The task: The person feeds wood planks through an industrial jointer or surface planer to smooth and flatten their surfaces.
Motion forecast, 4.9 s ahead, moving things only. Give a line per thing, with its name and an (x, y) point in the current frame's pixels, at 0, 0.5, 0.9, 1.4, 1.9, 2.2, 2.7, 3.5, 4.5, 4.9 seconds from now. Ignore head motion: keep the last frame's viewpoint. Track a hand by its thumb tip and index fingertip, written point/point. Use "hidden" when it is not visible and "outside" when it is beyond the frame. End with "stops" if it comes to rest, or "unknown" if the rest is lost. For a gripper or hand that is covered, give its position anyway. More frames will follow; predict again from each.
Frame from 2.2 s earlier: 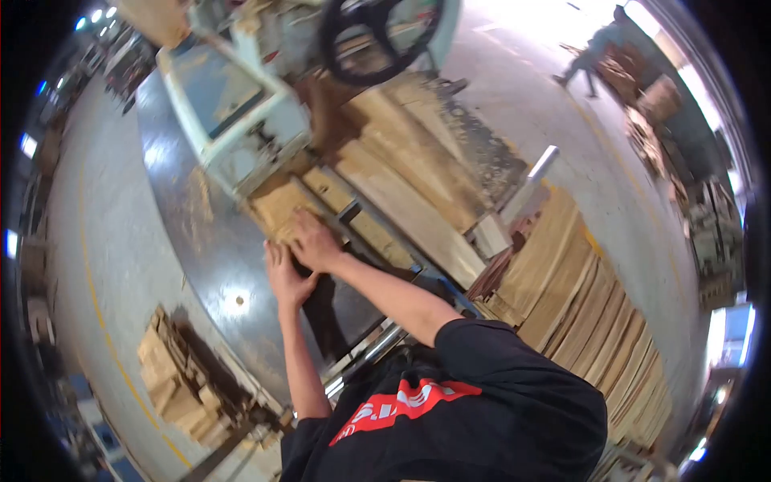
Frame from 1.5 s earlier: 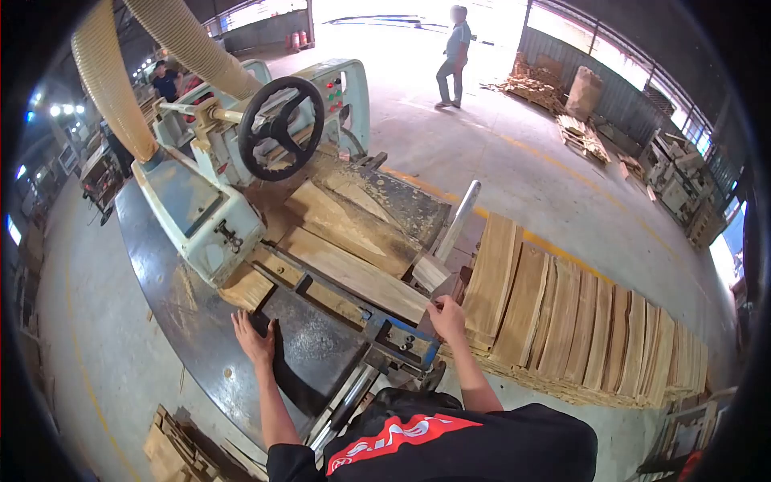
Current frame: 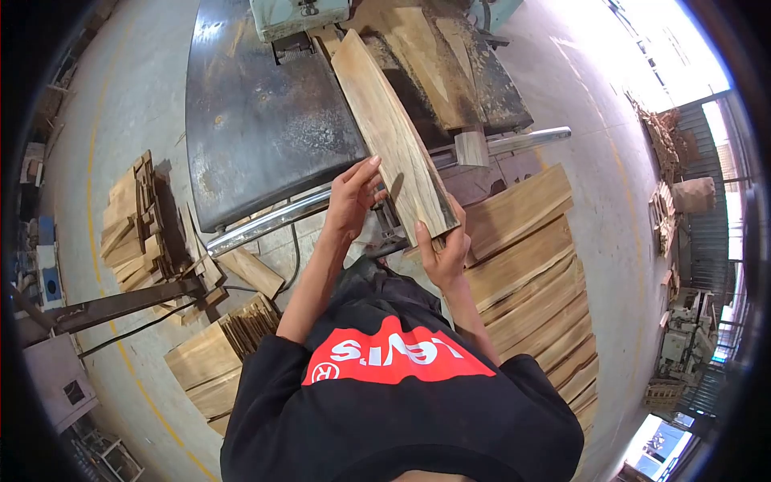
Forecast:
pale pinkish plank: (393, 139) (313, 154) (244, 207) (261, 291) (262, 275) (225, 252) (246, 205) stops
medium-wide light grained plank: hidden hidden (225, 392) (225, 392) (225, 392) (225, 392) (225, 392) (225, 392) (224, 396) (180, 299)
narrow bark-edged plank: hidden hidden hidden (243, 415) (243, 415) (243, 415) (244, 415) (249, 421) (251, 433) (226, 415)
reddish-brown plank: hidden hidden hidden hidden hidden hidden hidden (232, 416) (226, 407) (223, 402)
left hand: (371, 158)/(384, 158) (310, 179)/(341, 167) (259, 226)/(269, 220) (239, 302)/(274, 297) (240, 379)/(253, 366) (264, 397)/(283, 381) (270, 400)/(277, 393) (277, 408)/(281, 400) (281, 429)/(277, 431) (278, 440)/(267, 429)
right hand: (420, 224)/(445, 195) (380, 261)/(371, 228) (320, 264)/(313, 248) (284, 307)/(303, 301) (245, 277)/(252, 277) (246, 273)/(251, 276) (248, 338)/(256, 331) (240, 366)/(244, 357) (243, 395)/(238, 384) (226, 329)/(226, 306)

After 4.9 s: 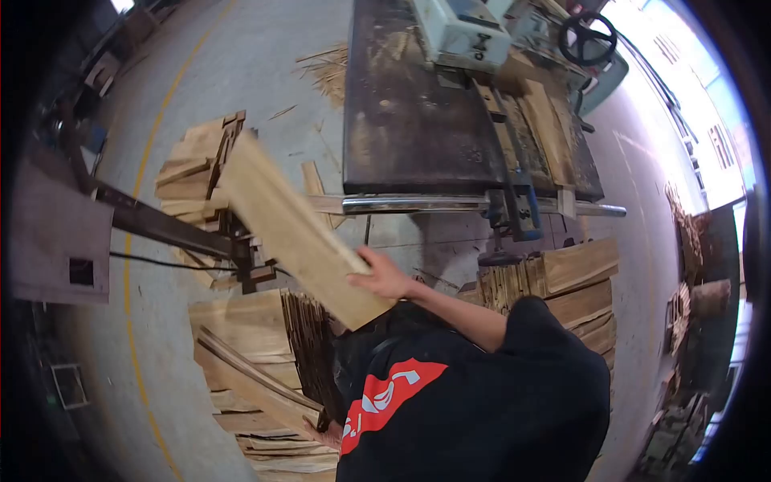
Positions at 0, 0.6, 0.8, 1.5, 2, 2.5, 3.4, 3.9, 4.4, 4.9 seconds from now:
medium-wide light grained plank: (301, 235) (554, 164) (557, 153) (547, 150) stops
narrow bark-edged plank: (253, 388) (364, 168) (421, 160) (459, 167) (407, 159) (431, 140) (417, 159) (414, 169) stops
reddish-brown plank: (263, 371) (381, 162) (430, 163) (476, 167) (468, 172) (467, 168) (543, 158) (536, 161) (535, 163) (428, 178)
left hand: (317, 428)/(302, 414) (374, 269)/(370, 254) (414, 249)/(406, 236) (449, 246)/(443, 242) (407, 223)/(408, 229) (467, 215)/(449, 201) (393, 197)/(418, 184) (405, 209)/(420, 205) (403, 215)/(417, 215) (387, 194)/(397, 204)
right hand: (348, 280)/(353, 260) (564, 194)/(563, 193) (575, 177)/(571, 177) (497, 182)/(491, 178) (504, 174)/(489, 171) (501, 170)/(494, 168) (565, 162)/(564, 161) (564, 165)/(562, 164) (562, 163)/(564, 161) (469, 177)/(465, 172)

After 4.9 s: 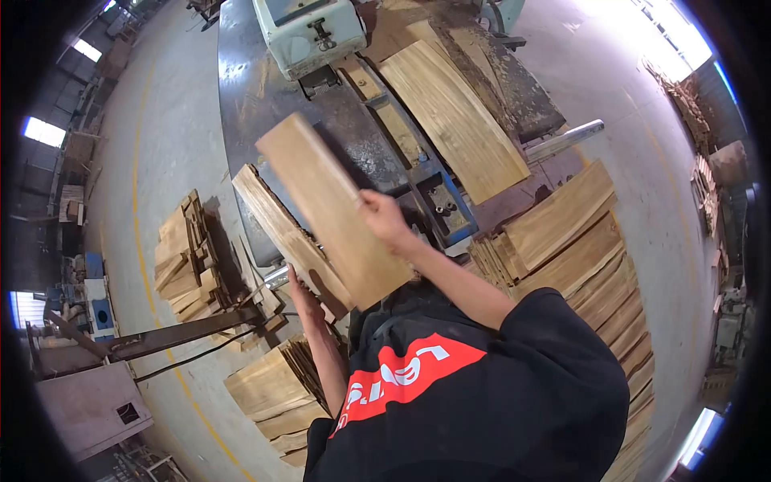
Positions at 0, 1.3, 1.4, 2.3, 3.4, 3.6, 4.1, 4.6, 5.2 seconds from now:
medium-wide light grained plank: (455, 120) (461, 93) (459, 95) (473, 107) (257, 303) (272, 316) (305, 312) (269, 298) (279, 284)
narrow bark-edged plank: (287, 237) (343, 353) (343, 353) hidden hidden hidden hidden hidden hidden
reddish-brown plank: (335, 211) (307, 312) (305, 309) (264, 263) stops
plank with pinkish and golden faces: hidden hidden hidden (418, 102) (448, 102) (443, 100) (418, 109) (352, 170) (316, 211)
left hand: (287, 264)/(309, 260) (298, 314)/(302, 316) (298, 311)/(301, 316) (230, 295)/(231, 293) (258, 337)/(271, 331) (273, 339)/(283, 341) (293, 324)/(297, 326) (250, 313)/(259, 310) (283, 214)/(324, 210)
right hand: (355, 207)/(351, 200) (503, 155)/(518, 164) (502, 141)/(518, 154) (467, 155)/(461, 181) (472, 187)/(508, 141) (466, 187)/(503, 139) (477, 149)/(423, 146) (428, 221)/(366, 201) (383, 235)/(324, 235)

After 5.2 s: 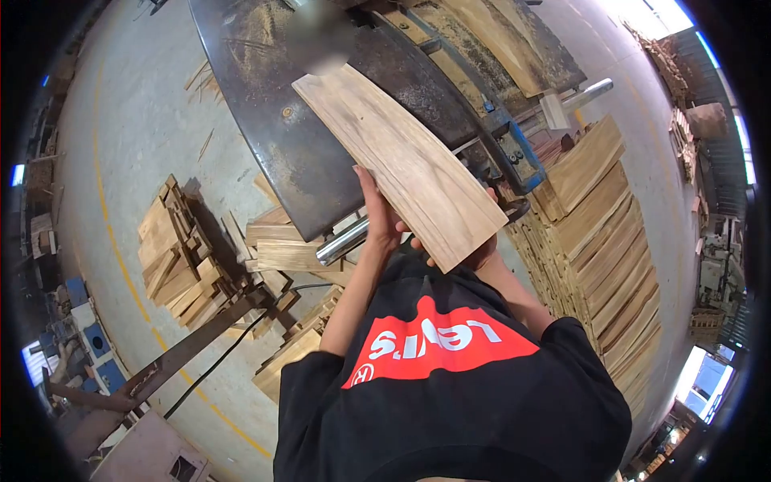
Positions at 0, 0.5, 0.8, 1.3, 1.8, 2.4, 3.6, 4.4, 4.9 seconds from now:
plank with pinkish and golden faces: (401, 163) (401, 145) (416, 119) (419, 93) (390, 60) (364, 41) hidden hidden hidden
left hand: (355, 170)/(390, 163) (374, 151)/(425, 134) (429, 138)/(406, 136) (471, 180)/(412, 126) (424, 109)/(372, 76) (373, 85)/(336, 59) (387, 374)/(393, 361) (339, 367)/(350, 352) (341, 364)/(349, 349)
right hand: (497, 185)/(424, 190) (478, 244)/(484, 195) (483, 214)/(481, 175) (472, 172)/(465, 187) (430, 114)/(426, 131) (389, 74)/(388, 80) (442, 262)/(446, 262) (475, 296)/(478, 289) (486, 266)/(489, 258)

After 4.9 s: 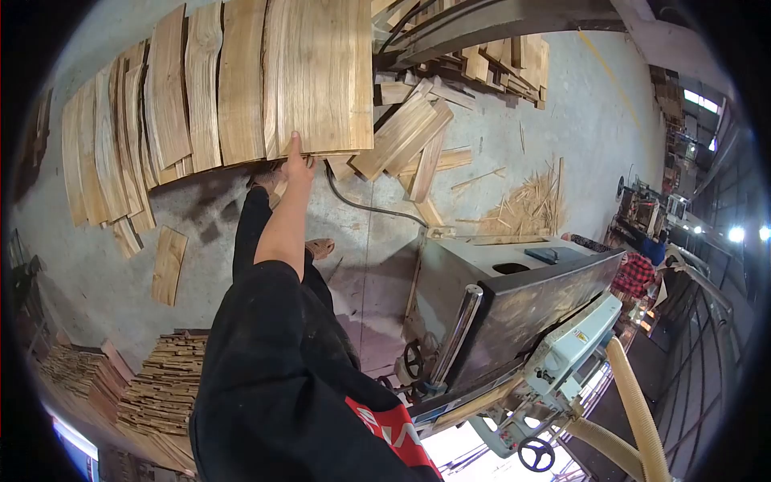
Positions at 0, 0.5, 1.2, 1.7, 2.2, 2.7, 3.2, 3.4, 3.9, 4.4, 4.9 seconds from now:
wide knotted plank: hidden hidden (238, 205) (231, 210) (243, 214) (254, 182) (256, 187) (256, 179) (282, 202) (466, 236) (482, 402)
bundle of wide planks: (320, 75) (318, 83) (315, 120) (309, 125) (320, 184) (323, 191) (326, 193) (322, 196) (342, 231) (422, 269) (439, 387)
left hand: (294, 133)/(296, 146) (292, 152)/(291, 158) (226, 209)/(221, 210) (243, 210)/(236, 209) (210, 262)/(243, 263) (237, 198)/(250, 201) (244, 209)/(253, 209) (240, 216)/(245, 210) (297, 239)/(294, 221) (356, 244)/(362, 211) (453, 392)/(461, 379)
right hand: (359, 374)/(356, 372) (373, 356)/(369, 352) (355, 167)/(345, 170) (332, 180)/(334, 178) (343, 243)/(340, 242) (339, 252)/(340, 250) (347, 257)/(349, 246) (350, 262)/(343, 257) (375, 320)/(368, 306) (400, 404)/(408, 385) (410, 461)/(412, 449)

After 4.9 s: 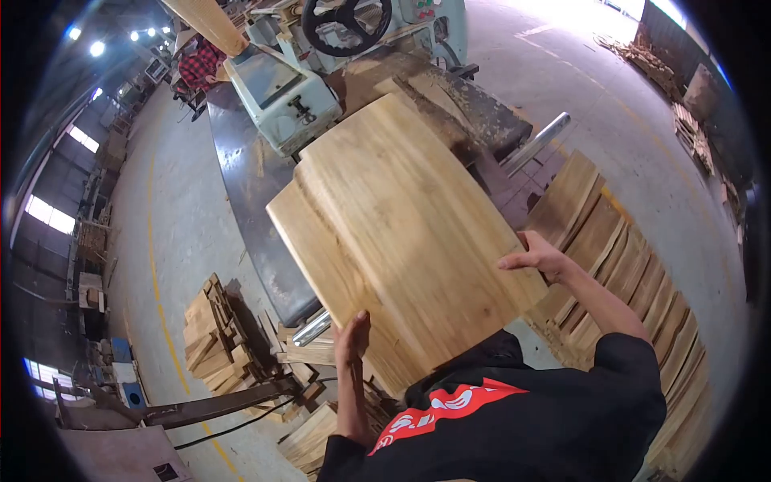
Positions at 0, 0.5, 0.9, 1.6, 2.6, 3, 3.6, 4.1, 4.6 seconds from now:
wide knotted plank: (337, 277) (377, 204) (372, 222) (425, 159) (313, 227) (329, 232) (314, 192) (296, 169) (291, 167)
bundle of wide planks: (416, 229) (446, 156) (440, 156) (453, 140) stops
left hand: (359, 314)/(351, 299) (384, 220)/(382, 219) (355, 247)/(355, 249) (399, 184)/(402, 187) (354, 292)/(306, 256) (366, 305)/(318, 274) (350, 251)/(303, 223) (326, 220)/(287, 199) (310, 200)/(276, 184)
right hand: (499, 267)/(492, 249) (498, 144)/(494, 159) (496, 140)/(490, 141) (478, 161)/(472, 157) (373, 253)/(362, 221) (390, 261)/(385, 236) (337, 208)/(335, 195) (316, 182)/(314, 172) (366, 215)/(365, 210)

